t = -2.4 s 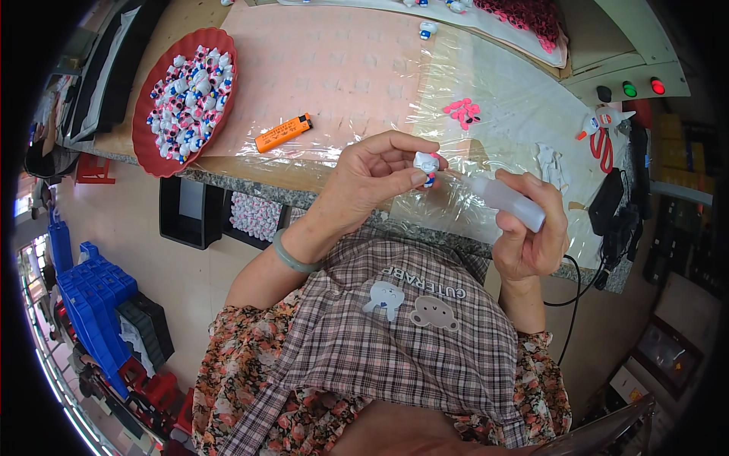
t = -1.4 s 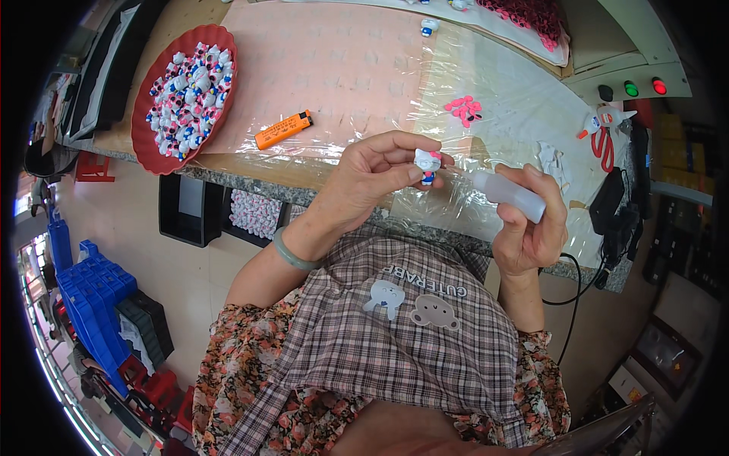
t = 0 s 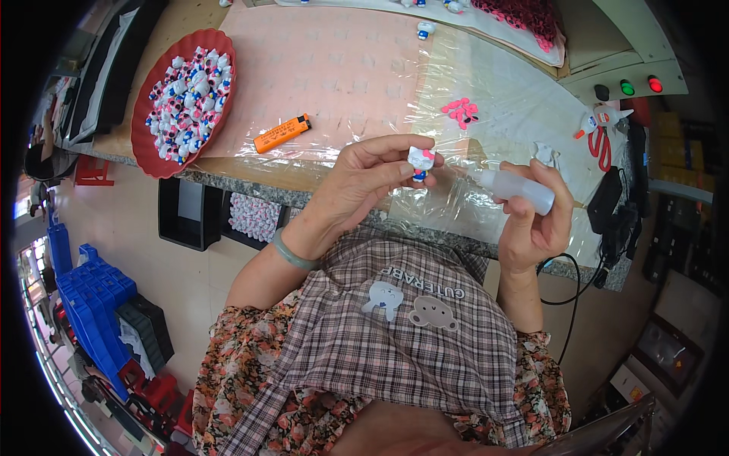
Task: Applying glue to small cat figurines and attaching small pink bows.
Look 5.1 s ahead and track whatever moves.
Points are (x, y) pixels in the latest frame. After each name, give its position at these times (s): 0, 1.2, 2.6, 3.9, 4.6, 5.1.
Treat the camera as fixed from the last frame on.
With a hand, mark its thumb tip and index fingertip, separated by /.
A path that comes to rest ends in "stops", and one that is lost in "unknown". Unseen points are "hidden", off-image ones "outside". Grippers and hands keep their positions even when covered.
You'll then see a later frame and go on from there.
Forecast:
translucent glue bottle: (517, 188) (487, 125) (449, 175) (446, 173) (446, 169) (451, 176)
small pink bow: hidden (463, 124) (428, 174) (419, 158) (417, 156) (413, 163)
left hand: (413, 165)/(430, 142) (402, 160)/(415, 136) (421, 178)/(428, 156) (412, 170)/(415, 150) (409, 166)/(412, 148) (400, 172)/(408, 149)
right hand: (509, 192)/(534, 160) (476, 127)/(478, 112) (441, 180)/(448, 166) (422, 167)/(432, 156) (419, 164)/(429, 153) (413, 175)/(425, 162)

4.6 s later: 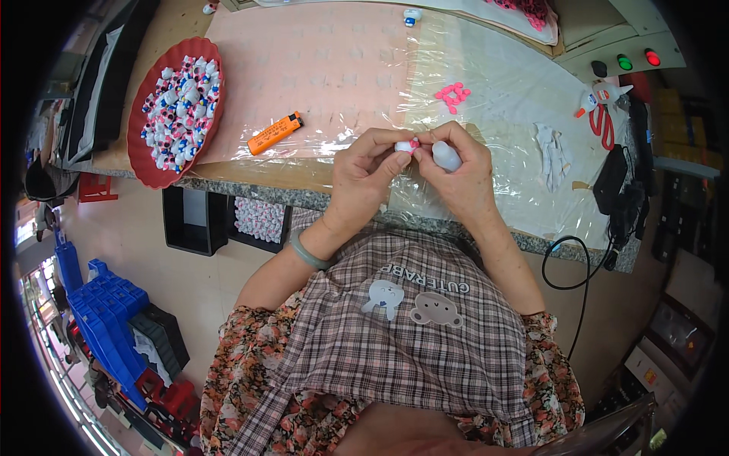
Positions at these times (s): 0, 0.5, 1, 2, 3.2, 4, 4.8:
translucent glue bottle: (445, 155) (450, 162) (444, 158) (474, 168) (517, 156) (510, 173) (508, 181)
white and blue cat figurine: (411, 17) (411, 17) (411, 17) (416, 18) (419, 147) (423, 151) (425, 155)
left hand: (407, 155)/(409, 136) (398, 161)/(405, 137) (385, 155)/(391, 130) (412, 24)/(415, 11) (409, 152)/(424, 124) (415, 158)/(427, 129) (416, 160)/(429, 136)
right hand: (417, 152)/(427, 140) (411, 164)/(422, 149) (410, 154)/(419, 143) (443, 165)/(450, 158) (495, 160)/(525, 124) (506, 183)/(528, 133) (501, 189)/(528, 147)

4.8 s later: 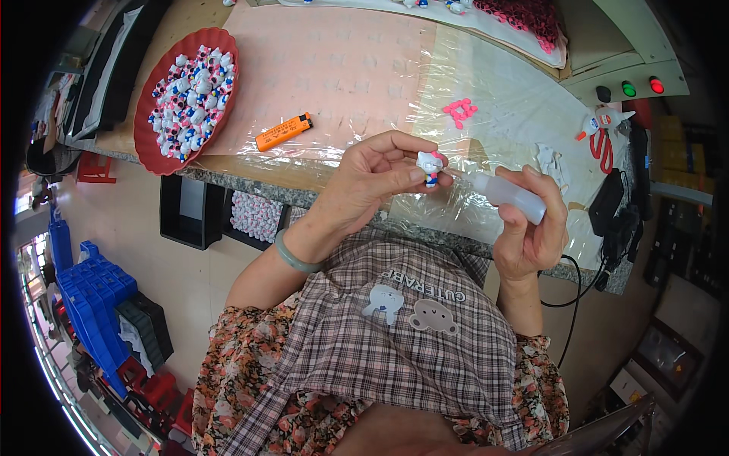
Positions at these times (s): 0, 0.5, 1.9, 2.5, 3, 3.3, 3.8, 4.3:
translucent glue bottle: (509, 196) (506, 194) (507, 198) (507, 192) (530, 154) (496, 139) (474, 126) (489, 130)
white and blue cat figurine: (431, 166) (427, 163) (426, 164) (429, 167) (414, 159) (410, 159) (403, 158) (401, 160)
left hand: (422, 170)/(435, 149) (422, 168)/(432, 145) (415, 164)/(430, 142) (417, 166)/(434, 145) (404, 160)/(420, 139) (399, 162)/(415, 140) (394, 161)/(409, 140) (394, 162)/(408, 141)
right hand: (502, 203)/(530, 165) (498, 201)/(525, 165) (500, 203)/(528, 170) (492, 198)/(522, 164) (513, 156)/(533, 134) (481, 137)/(492, 129) (463, 127)/(471, 113) (470, 129)/(472, 124)

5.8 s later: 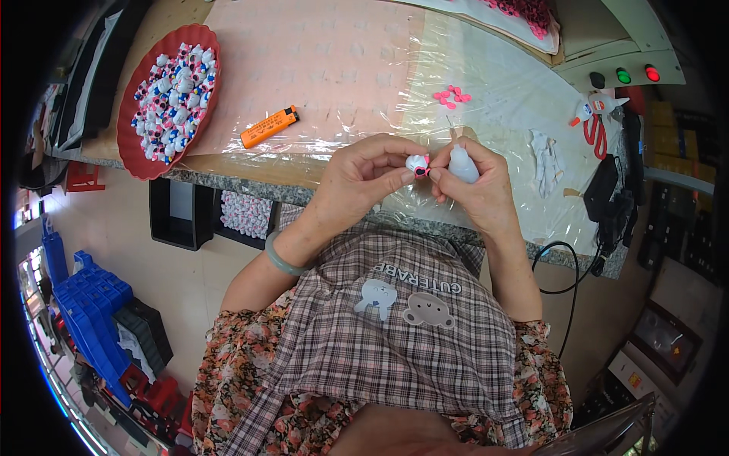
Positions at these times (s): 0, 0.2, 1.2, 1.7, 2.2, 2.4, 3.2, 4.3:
translucent glue bottle: (462, 164) (457, 167) (451, 180) (446, 182) (443, 173) (458, 172) (453, 165) (468, 182)
white and blue cat figurine: (417, 165) (413, 166) (409, 166) (407, 168) (399, 159) (413, 164) hidden hidden
small pink bow: (420, 172) (421, 170) (418, 164) (417, 165) (408, 157) (426, 164) hidden hidden
left hand: (411, 176)/(420, 151) (414, 176)/(421, 153) (408, 178)/(415, 153) (405, 178)/(411, 158) (399, 168)/(403, 146) (412, 176)/(419, 155) (165, 100)/(161, 81) outside
right hand: (431, 171)/(434, 167) (427, 171)/(435, 164) (423, 171)/(431, 158) (416, 176)/(426, 167) (414, 168)/(422, 156) (423, 171)/(434, 165) (426, 169)/(432, 163) (439, 184)/(446, 171)

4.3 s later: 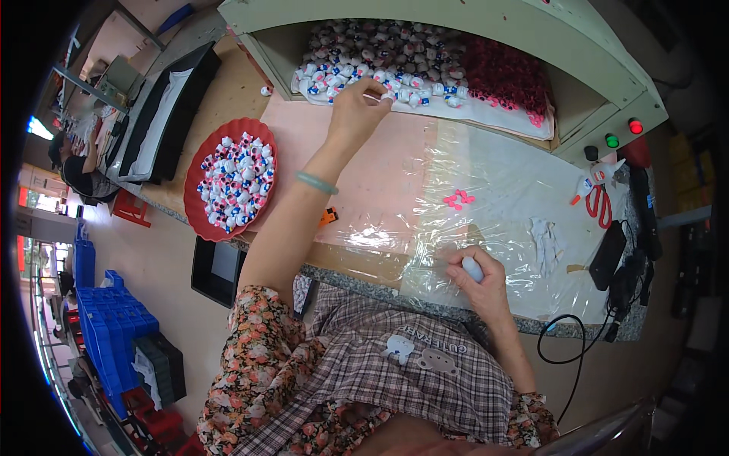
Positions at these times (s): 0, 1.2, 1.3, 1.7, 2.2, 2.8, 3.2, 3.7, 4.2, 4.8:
translucent glue bottle: (472, 268) (500, 261) (496, 263) (493, 264) (490, 267) (488, 271) (483, 271) (492, 268) stops
white and blue cat figurine: (387, 97) (429, 249) stops
left hand: (384, 101)/(381, 89) (422, 256)/(435, 230) (423, 257)/(435, 233) (424, 258)/(435, 234) (427, 259)/(436, 239) (425, 257)/(431, 238) (424, 255)/(429, 234) (422, 252)/(434, 234) stops
right hand: (447, 271)/(454, 260) (496, 266)/(512, 234) (495, 269)/(511, 233) (482, 269)/(503, 239) (476, 273)/(499, 245) (474, 276)/(502, 249) (466, 279)/(495, 249) (482, 273)/(505, 246) (476, 275)/(504, 248) (480, 270)/(500, 245)

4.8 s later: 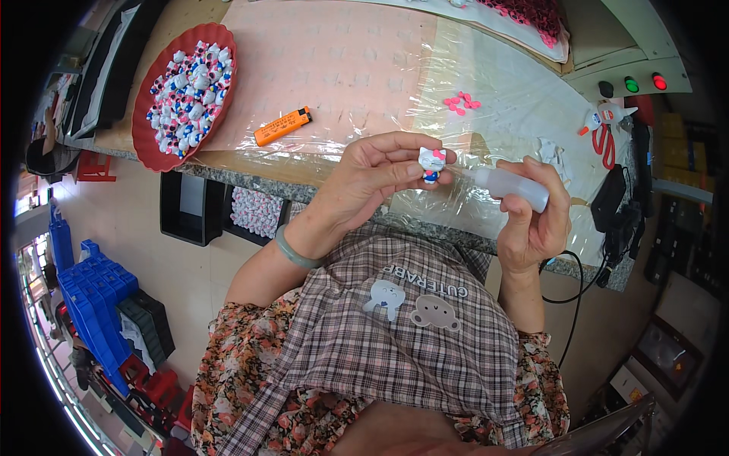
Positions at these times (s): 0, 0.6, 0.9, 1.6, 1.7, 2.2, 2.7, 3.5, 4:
translucent glue bottle: (511, 187) (512, 140) (483, 121) (488, 118) (495, 129) (480, 172) (470, 173) (465, 185) (451, 176)
white and blue cat figurine: (432, 163) (414, 154) (411, 153) (410, 154) (411, 153) (426, 163) (425, 167) (420, 173) (409, 164)
small pink bow: hidden hidden hidden (456, 118) (452, 126) (431, 170) (427, 174) (431, 172) (420, 164)
left hand: (421, 164)/(438, 141) (404, 156)/(420, 134) (402, 155)/(417, 134) (404, 156)/(417, 134) (405, 157)/(418, 135) (418, 171)/(429, 147) (422, 178)/(432, 156) (421, 183)/(430, 164) (413, 172)/(417, 155)
right hand: (499, 191)/(524, 162) (495, 141)/(508, 130) (471, 117)/(478, 110) (464, 121)/(467, 118) (463, 132)/(463, 129) (444, 176)/(450, 170) (435, 176)/(447, 174) (431, 177)/(446, 164) (421, 168)/(437, 156)

